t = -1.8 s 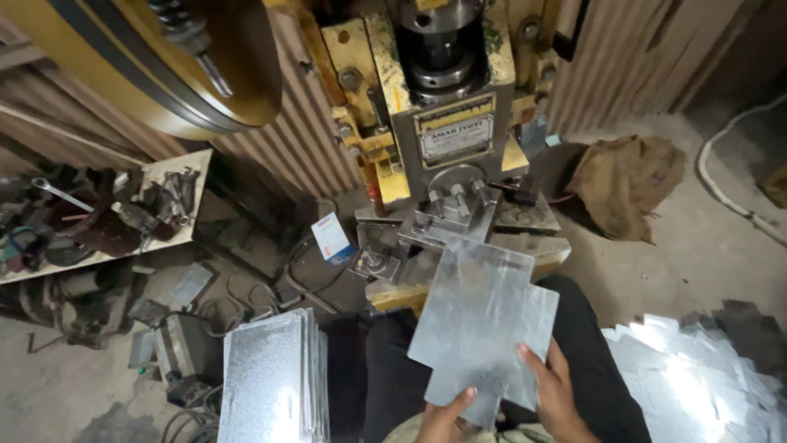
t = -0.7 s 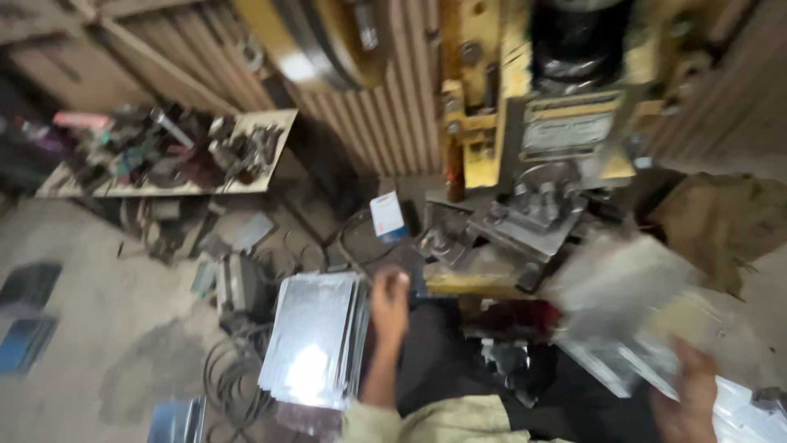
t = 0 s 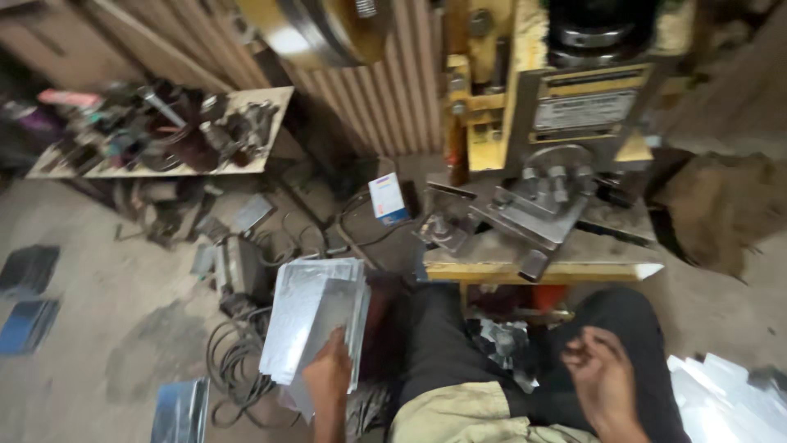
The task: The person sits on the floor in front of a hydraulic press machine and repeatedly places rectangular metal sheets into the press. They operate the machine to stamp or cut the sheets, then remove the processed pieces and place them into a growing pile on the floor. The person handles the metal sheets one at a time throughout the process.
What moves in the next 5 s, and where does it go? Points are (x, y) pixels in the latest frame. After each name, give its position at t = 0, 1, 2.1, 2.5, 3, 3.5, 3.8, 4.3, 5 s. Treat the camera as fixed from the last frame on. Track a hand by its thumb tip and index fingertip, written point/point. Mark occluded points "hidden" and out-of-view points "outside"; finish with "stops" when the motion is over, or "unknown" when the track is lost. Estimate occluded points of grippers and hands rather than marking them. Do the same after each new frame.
shiny metal sheet: (322, 338) (554, 268) (543, 279) (554, 272) (549, 337) (592, 256) (593, 253) (538, 311) (543, 275)
left hand: (341, 345)/(337, 331) (521, 357)/(537, 302) (510, 314)/(496, 290) (523, 293)/(511, 275) (485, 395)/(519, 350) (543, 378)/(556, 312) (528, 301)/(558, 278) (482, 347)/(491, 332) (502, 320)/(494, 296)
right hand: (591, 341)/(589, 337) (565, 289)/(564, 274) (575, 296)/(571, 283) (604, 293)/(633, 275) (592, 352)/(609, 339) (580, 276)/(582, 263) (583, 271)/(585, 257) (552, 348)/(550, 335) (564, 303)/(555, 292)

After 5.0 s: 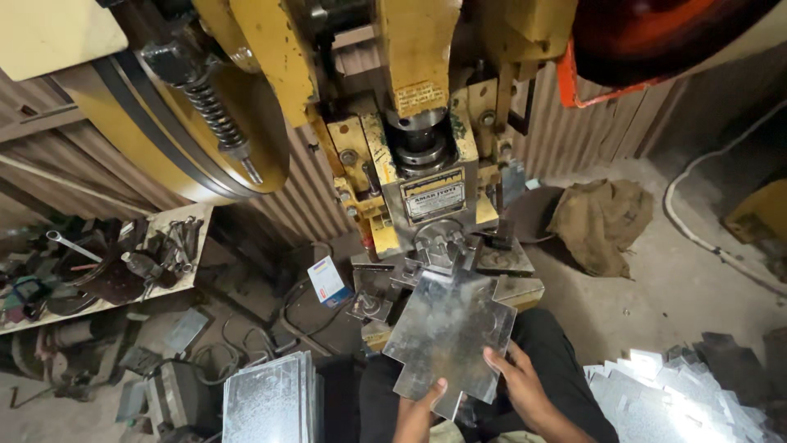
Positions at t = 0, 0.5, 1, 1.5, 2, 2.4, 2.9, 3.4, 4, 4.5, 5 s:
shiny metal sheet: (450, 335) (459, 318) (467, 330) (686, 401) hidden hidden hidden hidden hidden hidden hidden
shiny metal sheet: (264, 406) (264, 406) (264, 406) (264, 406) (310, 353) (459, 327) (474, 310) (465, 292) (456, 344) (461, 319) (461, 316)
left hand: (444, 381)/(435, 360) (452, 353)/(443, 338) (407, 355)/(427, 347) (331, 424)/(287, 411) (342, 412)/(322, 398) (414, 365)/(412, 350) (435, 383)/(437, 371) (454, 382)/(478, 346) (447, 419)/(444, 404) (464, 370)/(445, 349) (462, 371)/(447, 353)
right hand: (491, 349)/(485, 340) (502, 312)/(493, 306) (514, 320)/(508, 315) (619, 405)/(614, 388) (489, 392)/(485, 389) (496, 409)/(496, 394) (515, 404)/(514, 388) (498, 346)/(495, 337) (504, 391)/(498, 377) (507, 330)/(501, 321) (518, 335)/(511, 303)

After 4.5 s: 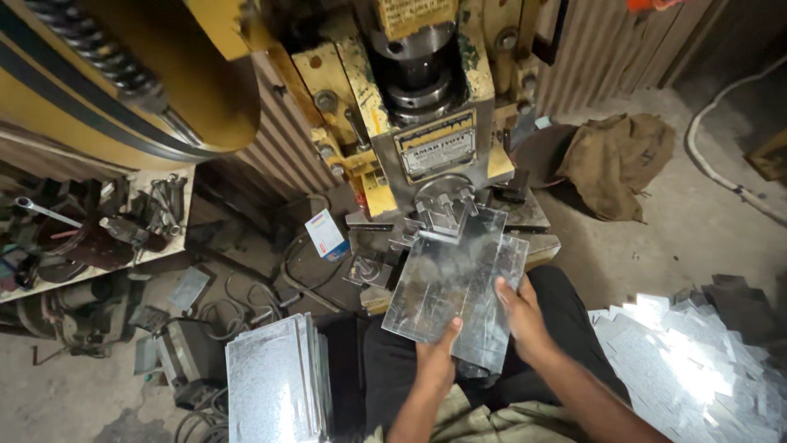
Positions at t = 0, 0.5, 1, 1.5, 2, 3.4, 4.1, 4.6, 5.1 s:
shiny metal sheet: (456, 289) (458, 286) (477, 324) (466, 272) (442, 317) hidden hidden hidden hidden
shiny metal sheet: (269, 380) (269, 380) (269, 380) (269, 380) (269, 380) (262, 387) (353, 374) (471, 319) (464, 277)
left hand: (458, 323)/(439, 300) (456, 323)/(440, 303) (410, 413)/(447, 366) (444, 318)/(464, 286) (434, 372)/(429, 350) (304, 360)/(261, 365) (324, 401)/(317, 381) (423, 321)/(407, 292) (447, 319)/(463, 290)
right hand: (504, 281)/(497, 271) (516, 286)/(510, 254) (506, 331)/(514, 315) (493, 265)/(492, 253) (495, 341)/(490, 328) (595, 295)/(589, 294) (506, 352)/(498, 340) (508, 326)/(504, 311) (502, 275)/(496, 268)

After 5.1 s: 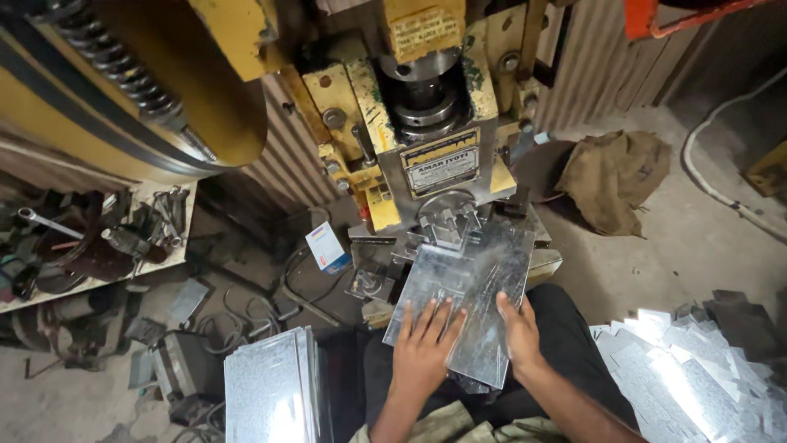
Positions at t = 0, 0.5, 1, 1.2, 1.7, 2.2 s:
shiny metal sheet: (465, 299) (485, 330) (454, 311) (455, 309) (467, 371) (467, 291)
left hand: (448, 340)/(463, 311) (446, 386)/(439, 361) (460, 361)/(446, 336) (459, 349)/(444, 326) (464, 415)/(473, 378) (486, 428)/(475, 354)
right hand: (502, 295)/(495, 287) (510, 361)/(494, 341) (503, 306)/(496, 298) (512, 297)/(499, 289) (520, 355)/(529, 327) (491, 301)/(490, 289)

